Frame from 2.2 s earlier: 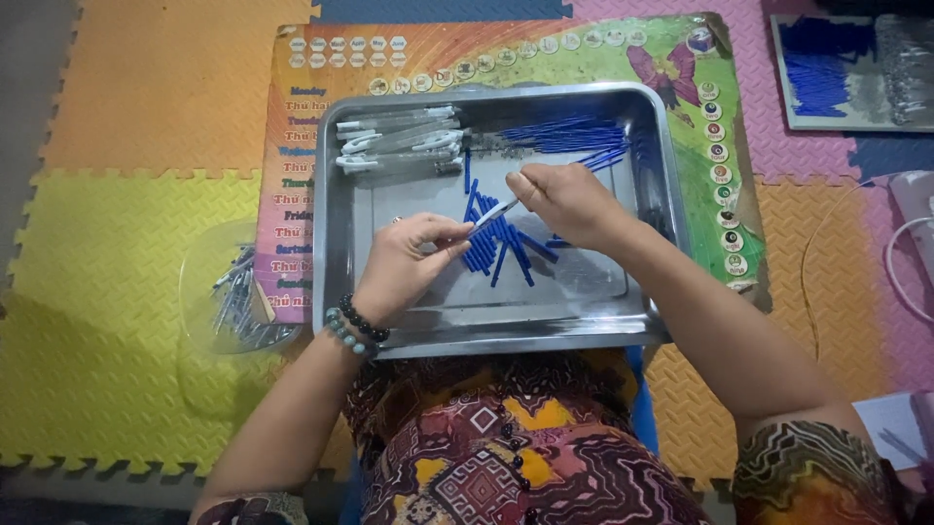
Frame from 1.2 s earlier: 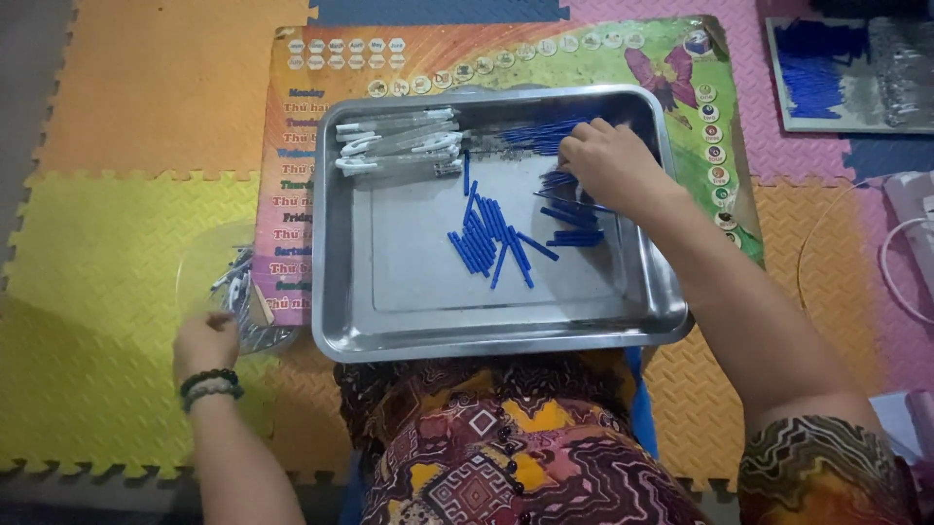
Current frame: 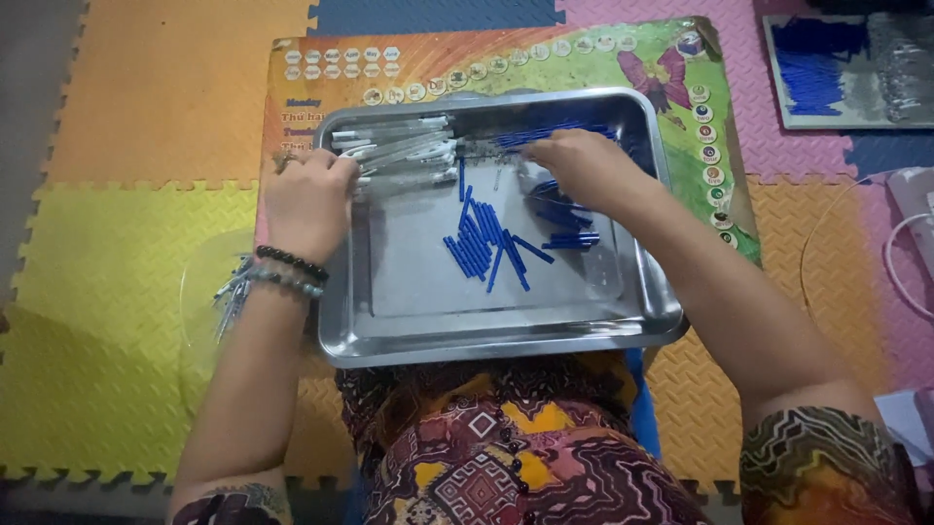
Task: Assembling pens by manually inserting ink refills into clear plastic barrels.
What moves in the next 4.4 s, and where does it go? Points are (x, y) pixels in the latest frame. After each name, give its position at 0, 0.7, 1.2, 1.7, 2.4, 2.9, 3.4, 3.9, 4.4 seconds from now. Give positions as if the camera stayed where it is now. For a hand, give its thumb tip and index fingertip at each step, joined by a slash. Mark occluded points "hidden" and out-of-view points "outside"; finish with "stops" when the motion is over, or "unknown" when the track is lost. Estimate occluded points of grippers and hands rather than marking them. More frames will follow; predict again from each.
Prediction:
clear pen barrel with white clip: hidden (459, 218) (465, 235) (455, 247) (466, 259) (459, 262) (460, 257) (470, 256) (474, 265)
thin blue ink refill: hidden (529, 140) (506, 167) (501, 179) hidden hidden hidden hidden hidden
short blue plastic tube: hidden hidden hidden hidden hidden hidden (509, 201) (492, 207) (490, 216)
left hand: (344, 183)/(351, 173) (468, 220)/(464, 203) (475, 226)/(474, 207) (459, 221)/(474, 197) (469, 235)/(487, 205) (464, 228)/(478, 188) (469, 234)/(484, 200) (478, 245)/(489, 212) (479, 244)/(488, 218)
right hand: (540, 156)/(530, 152) (484, 157)/(481, 154) (477, 195)/(474, 189) (500, 174)/(502, 175) (510, 165)/(476, 134) (565, 211)/(565, 200) (519, 202)/(509, 189) (507, 193)/(502, 183) (498, 202)/(494, 189)

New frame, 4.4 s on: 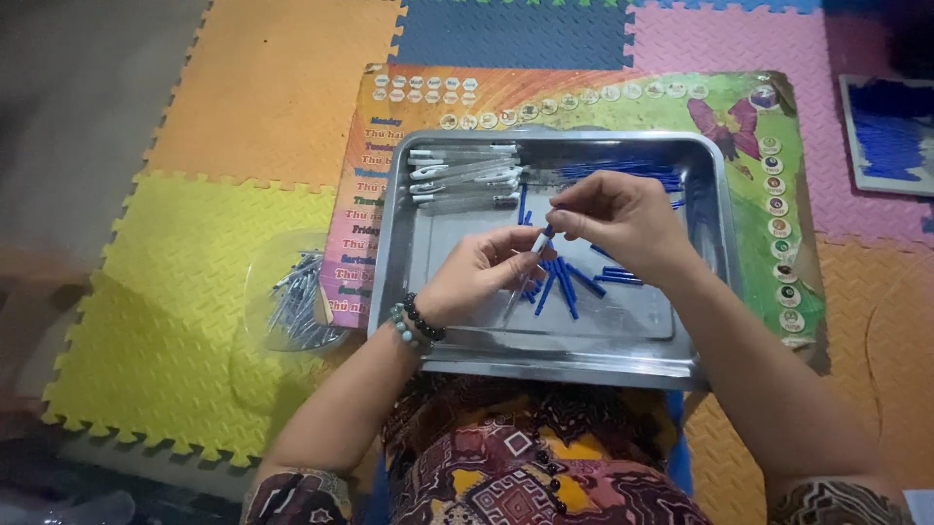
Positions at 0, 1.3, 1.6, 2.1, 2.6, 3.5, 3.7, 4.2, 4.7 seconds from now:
clear pen barrel with white clip: (525, 277) (526, 289) (524, 292) (524, 291) (308, 174) hidden hidden hidden hidden
clear pen barrel with white clip: hidden hidden hidden hidden hidden hidden hidden (487, 170) (510, 207)
left hand: (533, 257)/(544, 232) (534, 260)/(545, 248) (537, 260)/(548, 248) (540, 264)/(544, 250) (321, 182)/(301, 134) (430, 182)/(443, 171) (446, 186)/(459, 170) (487, 166)/(459, 117) (501, 195)/(508, 186)
right hand: (559, 218)/(556, 205) (546, 235)/(546, 233) (549, 233)/(551, 237) (542, 237)/(556, 248) (611, 168)/(613, 168) (570, 187)/(571, 181) (576, 183)/(576, 174) (579, 174)/(579, 164) (559, 231)/(553, 228)

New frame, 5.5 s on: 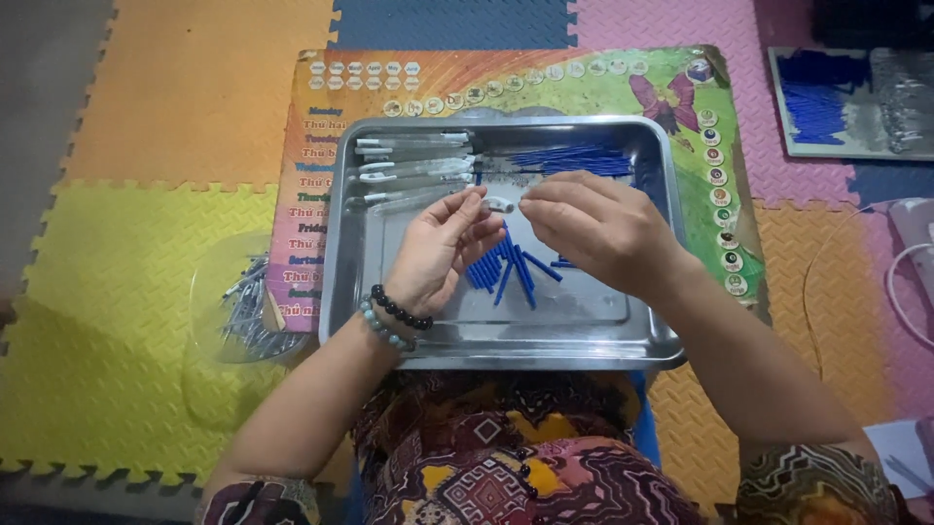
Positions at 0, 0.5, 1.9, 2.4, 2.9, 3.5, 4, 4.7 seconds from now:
clear pen barrel with white clip: (486, 204) (494, 221) (480, 218) (501, 235) (501, 255) (497, 251) (487, 243) (497, 246)
thin blue ink refill: hidden hidden (572, 165) (553, 125) (550, 133) hidden hidden hidden
left hand: (468, 195)/(478, 191) (500, 230)/(495, 222) (479, 211)/(466, 171) (495, 245)/(502, 183) (493, 254)/(509, 193) (495, 246)/(502, 183) (486, 237)/(490, 174) (490, 249)/(510, 206)
right hand: (527, 211)/(520, 205) (532, 199)/(525, 193) (574, 170)/(560, 148) (552, 151)/(606, 47) (546, 145)/(575, 71) (570, 228)/(575, 221) (536, 172)/(531, 162) (530, 161)/(531, 142)

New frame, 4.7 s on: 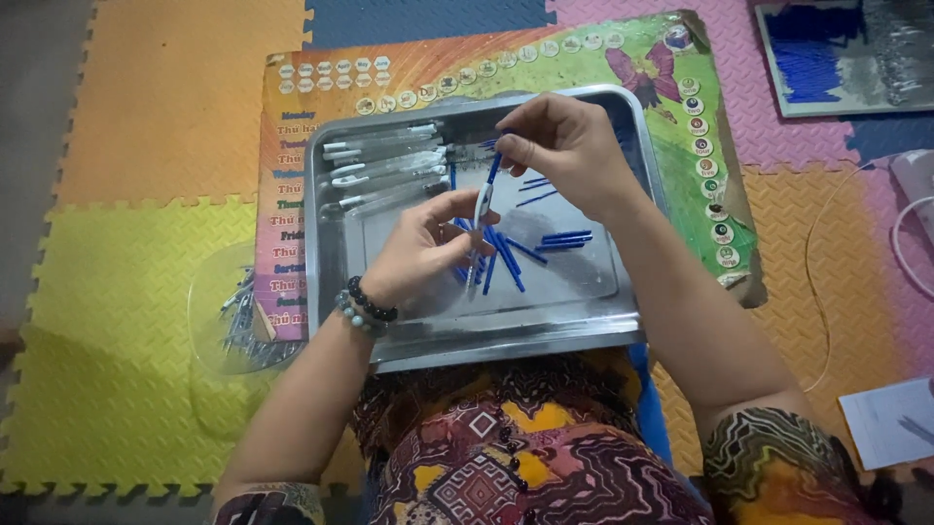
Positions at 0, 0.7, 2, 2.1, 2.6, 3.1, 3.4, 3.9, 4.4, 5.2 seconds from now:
clear pen barrel with white clip: (477, 238) (469, 226) (470, 215) (439, 207) (213, 286) hidden hidden hidden hidden hidden
clear pen barrel with white clip: hidden hidden hidden hidden hidden hidden hidden (385, 147) (420, 171) (474, 208)
left hand: (470, 241)/(488, 197) (471, 225)/(478, 185) (466, 226)/(473, 188) (438, 220)/(444, 177) (218, 303)/(213, 283) (323, 172)/(331, 158) (358, 180)/(378, 168) (385, 143)/(368, 135) (409, 171)/(425, 178) (473, 217)/(477, 194)
right hand: (501, 149)/(501, 130) (493, 152)/(489, 151) (490, 163)/(486, 162) (494, 145)/(492, 144) (514, 169)/(512, 164) (507, 162)/(503, 149) (500, 167)/(495, 156) (483, 149)/(487, 133) (476, 160)/(481, 150) (497, 163)/(492, 145)

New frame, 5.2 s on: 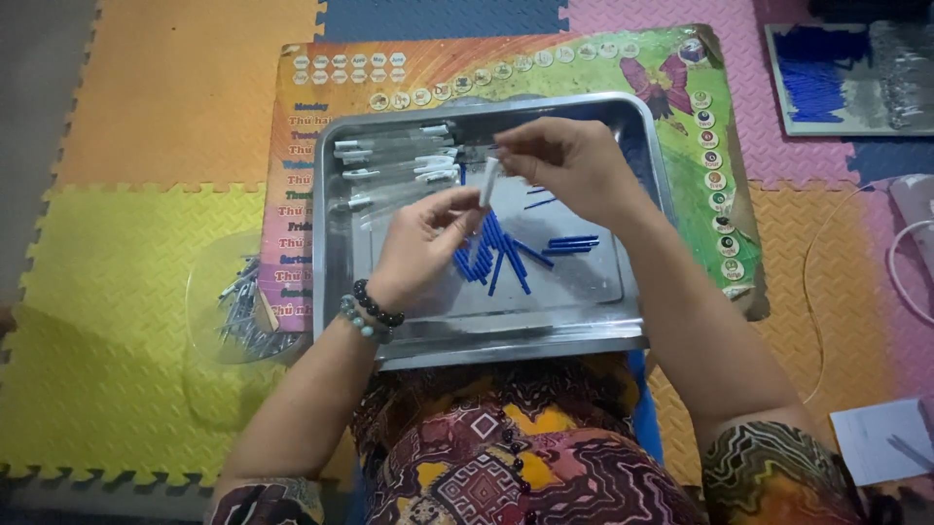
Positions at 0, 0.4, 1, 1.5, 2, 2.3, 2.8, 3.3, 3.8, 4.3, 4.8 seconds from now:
clear pen barrel with white clip: (480, 207) (459, 206) (465, 213) (469, 224) (454, 194) (456, 194) (460, 201) (476, 222) (477, 219) (481, 225) (483, 224)
short blue plastic tube: hidden hidden hidden hidden hidden hidden hidden (523, 144) (509, 161) (521, 155) (510, 161)
left hand: (479, 216)/(484, 193) (458, 210)/(459, 183) (465, 221)/(472, 196) (459, 232)/(476, 204) (453, 202)/(458, 178) (452, 204)/(457, 178) (456, 207)/(461, 182) (472, 230)/(484, 203) stops
right hand: (506, 163)/(502, 144) (568, 208)/(564, 201) (536, 133)/(528, 129) (509, 158)/(494, 167) (533, 239)/(538, 229) (540, 280)/(523, 267) (524, 196)/(523, 188) (538, 114)/(539, 113) (511, 171)/(510, 163) (511, 167)/(510, 140) (508, 146)/(514, 140)

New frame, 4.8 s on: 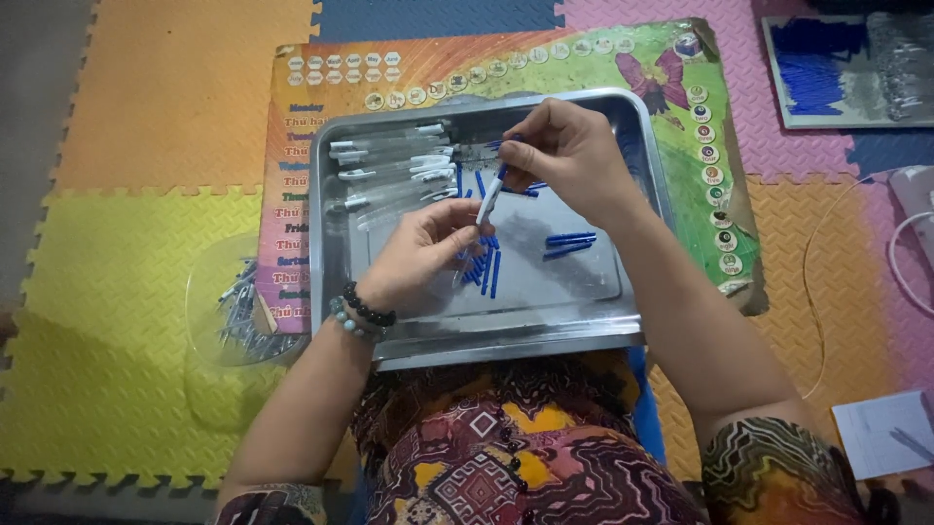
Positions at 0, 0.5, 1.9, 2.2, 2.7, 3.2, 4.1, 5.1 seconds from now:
clear pen barrel with white clip: (480, 223) (478, 223) (471, 216) (471, 213) (475, 216) (480, 220) (480, 222) (212, 276)
left hand: (474, 231)/(486, 207) (473, 231)/(483, 206) (470, 221)/(477, 200) (468, 221)/(479, 200) (470, 226)/(481, 204) (476, 230)/(488, 211) (475, 230)/(483, 204) (207, 299)/(204, 287)
right hand: (504, 145)/(511, 139) (510, 136)/(497, 134) (492, 155)/(494, 167) (491, 152)/(487, 161) (493, 157)/(495, 169) (497, 159)/(503, 168) (485, 155)/(509, 172) (511, 157)/(511, 156)

